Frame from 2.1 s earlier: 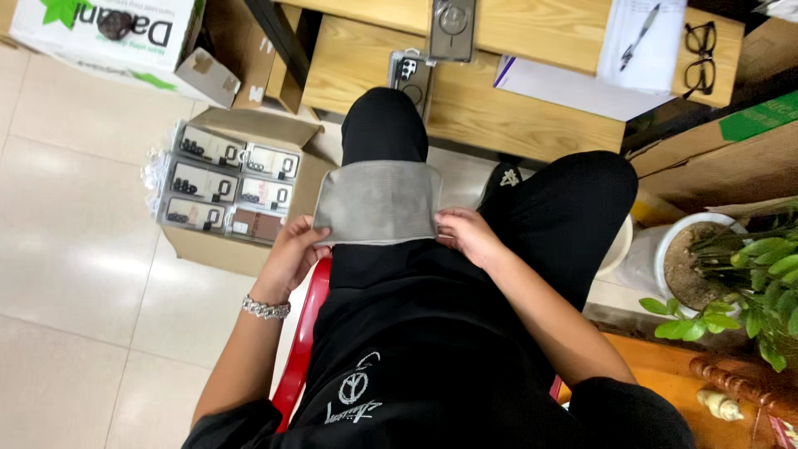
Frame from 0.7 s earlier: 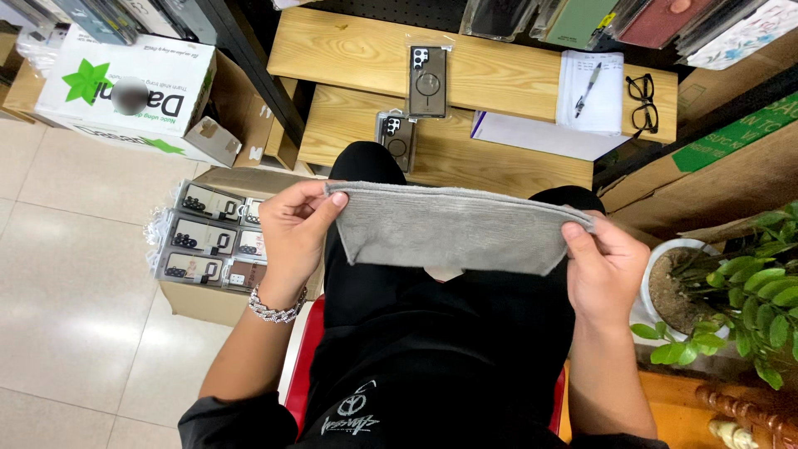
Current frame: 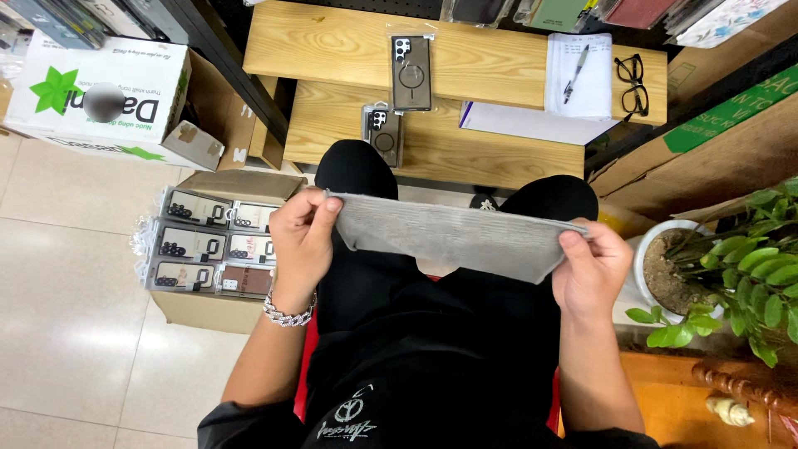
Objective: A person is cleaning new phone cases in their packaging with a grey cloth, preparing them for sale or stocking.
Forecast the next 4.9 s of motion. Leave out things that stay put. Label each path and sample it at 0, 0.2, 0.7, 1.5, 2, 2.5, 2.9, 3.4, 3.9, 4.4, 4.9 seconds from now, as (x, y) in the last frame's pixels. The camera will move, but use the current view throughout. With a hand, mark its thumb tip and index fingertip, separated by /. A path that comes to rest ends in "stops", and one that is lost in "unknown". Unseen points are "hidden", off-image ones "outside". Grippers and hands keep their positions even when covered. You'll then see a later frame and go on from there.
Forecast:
grey cleaning cloth: (449, 236) (451, 230) (460, 206) (459, 236) (453, 246) (453, 230) (443, 253) (444, 243) (465, 267) (454, 254) (448, 251)
left hand: (336, 193)/(335, 217) (344, 183)/(347, 198) (425, 189)/(424, 190) (459, 228)/(454, 204) (446, 219)/(439, 208) (440, 210)/(438, 207) (439, 227)/(437, 225) (437, 226)/(432, 224) (449, 263)/(443, 256) (412, 254)/(405, 242) (457, 245)/(461, 217)
right hand: (564, 232)/(571, 232) (568, 211)/(571, 219) (504, 197)/(506, 198) (453, 229)/(459, 218) (467, 259)/(484, 252) (487, 253)/(485, 254) (473, 287)/(478, 284) (481, 272)/(485, 264) (501, 264)/(508, 240) (488, 253)/(486, 248) (462, 244)/(479, 223)

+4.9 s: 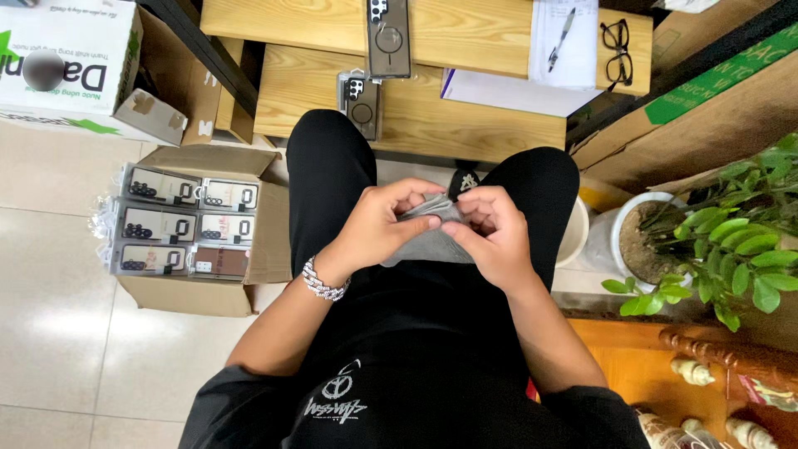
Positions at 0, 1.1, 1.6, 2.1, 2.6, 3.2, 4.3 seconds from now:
grey cleaning cloth: (429, 229) (433, 226) (421, 212) (461, 160) (486, 168) (487, 169) (444, 232)
packaged smoky phone case with ring: (389, 36) (389, 36) (389, 36) (389, 36) (391, 37) (426, 140) (391, 141)
left hand: (438, 223)/(442, 194) (436, 229)/(443, 203) (388, 188)/(384, 179) (486, 206)/(495, 194) (388, 66)/(372, 72) (419, 195)/(418, 142) (394, 176)/(376, 126)
right hand: (443, 223)/(460, 200) (440, 212)/(445, 209) (460, 205)/(463, 199) (499, 169)/(466, 163) (519, 163)/(502, 154) (506, 167)/(494, 155) (465, 237)/(462, 226)

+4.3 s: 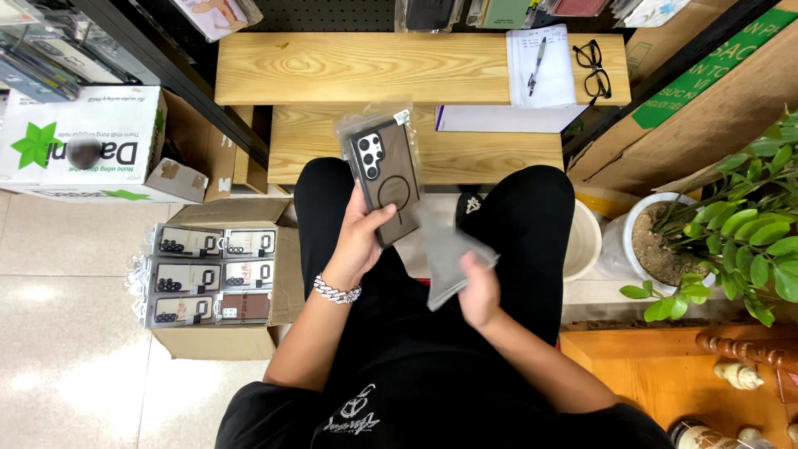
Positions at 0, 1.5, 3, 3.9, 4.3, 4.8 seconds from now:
grey cleaning cloth: (449, 256) (438, 182) (488, 226) (492, 204) (453, 242) (441, 227)
packaged smoky phone case with ring: (385, 178) (419, 253) (406, 189) (422, 208) (388, 177) (418, 197)
left hand: (392, 209)/(372, 166) (430, 245)/(419, 184) (428, 216)/(415, 190) (453, 221)/(445, 203) (415, 195)/(399, 172) (400, 189)/(446, 190)
right hand: (470, 259)/(466, 249) (411, 228)/(407, 180) (518, 229)/(503, 202) (492, 211)/(493, 183) (479, 220)/(467, 222) (414, 276)/(406, 234)

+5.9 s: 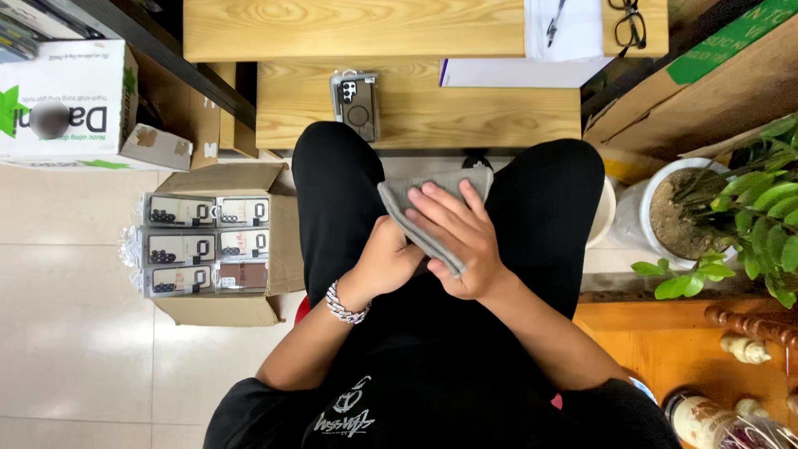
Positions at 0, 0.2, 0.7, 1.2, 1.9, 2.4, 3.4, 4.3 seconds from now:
grey cleaning cloth: (435, 210) (436, 210) (445, 205) (530, 89) (457, 21) (432, 27) (439, 40) (430, 48)
packaged smoky phone case with ring: (421, 224) (423, 228) (427, 239) (429, 137) (423, 83) (418, 106) (424, 117) (421, 123)
left hand: (420, 234)/(428, 210) (427, 245)/(433, 231) (436, 238)/(449, 227) (427, 123)/(430, 66) (427, 71)/(427, 8) (422, 66)/(414, 15) (396, 26)/(429, 29) (390, 29)/(424, 22)
right hand: (426, 273)/(404, 211) (423, 268)/(405, 204) (445, 234)/(435, 184) (545, 98)/(540, 81) (466, 26)/outside (427, 77)/(424, 36) (409, 80)/(408, 37) (405, 90)/(399, 54)

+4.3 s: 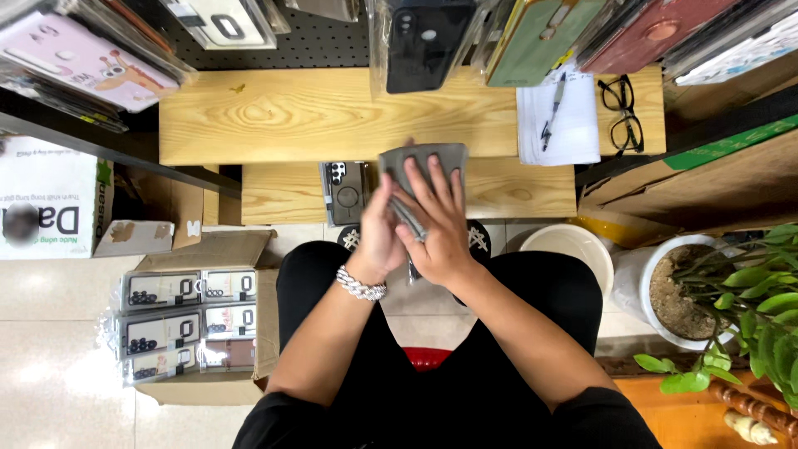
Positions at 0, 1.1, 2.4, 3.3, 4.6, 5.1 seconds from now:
grey cleaning cloth: (421, 181) (452, 213) (452, 204) (413, 203) (430, 222) (487, 184)
packaged smoky phone case with ring: (413, 256) (359, 170) (386, 169) (400, 169) (376, 155) (408, 165)
left hand: (378, 165)/(414, 146) (318, 139)/(321, 119) (344, 158)/(363, 138) (369, 144)/(390, 146) (385, 165)/(373, 151) (415, 182)/(402, 164)
right hand: (395, 226)/(388, 185) (447, 199)/(437, 170) (440, 180)/(444, 187) (393, 247)/(375, 212) (453, 206)/(448, 201) (481, 169)/(483, 156)

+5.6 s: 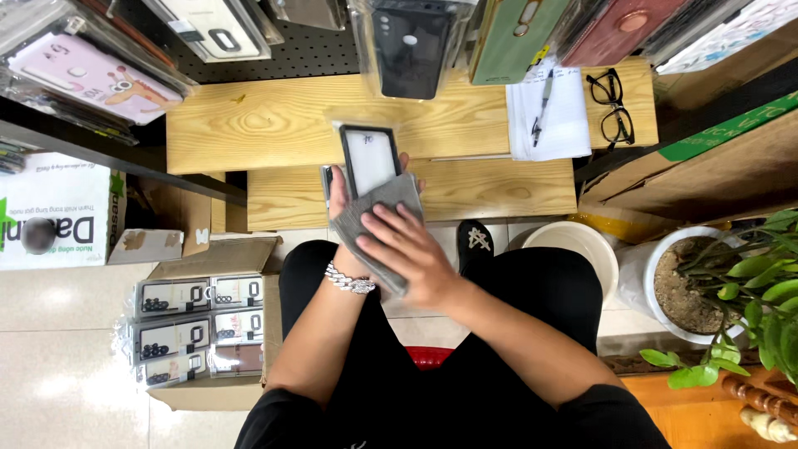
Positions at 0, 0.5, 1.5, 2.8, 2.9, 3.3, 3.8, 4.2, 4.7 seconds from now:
grey cleaning cloth: (378, 227) (437, 177) (429, 193) (422, 194) (437, 179) (449, 167) (446, 165) (457, 169) (424, 181)
packaged smoky phone case with ring: (373, 175) (419, 237) (398, 183) (421, 169) (420, 243) (437, 239) (438, 241) (424, 225) (408, 232)
left hand: (333, 173)/(387, 156) (398, 203)/(432, 197) (377, 182)/(390, 153) (363, 182)/(419, 162) (394, 198)/(429, 173) (420, 217)/(438, 172) (433, 229)/(430, 169) (432, 196)/(438, 184) (420, 200)/(430, 195)
right hand: (364, 274)/(355, 242) (411, 215)/(402, 173) (415, 221)/(413, 185) (391, 232)/(396, 181) (410, 216)/(417, 165) (432, 193)/(441, 143) (436, 192)/(440, 141) (467, 177)/(449, 152) (423, 205)/(410, 167)

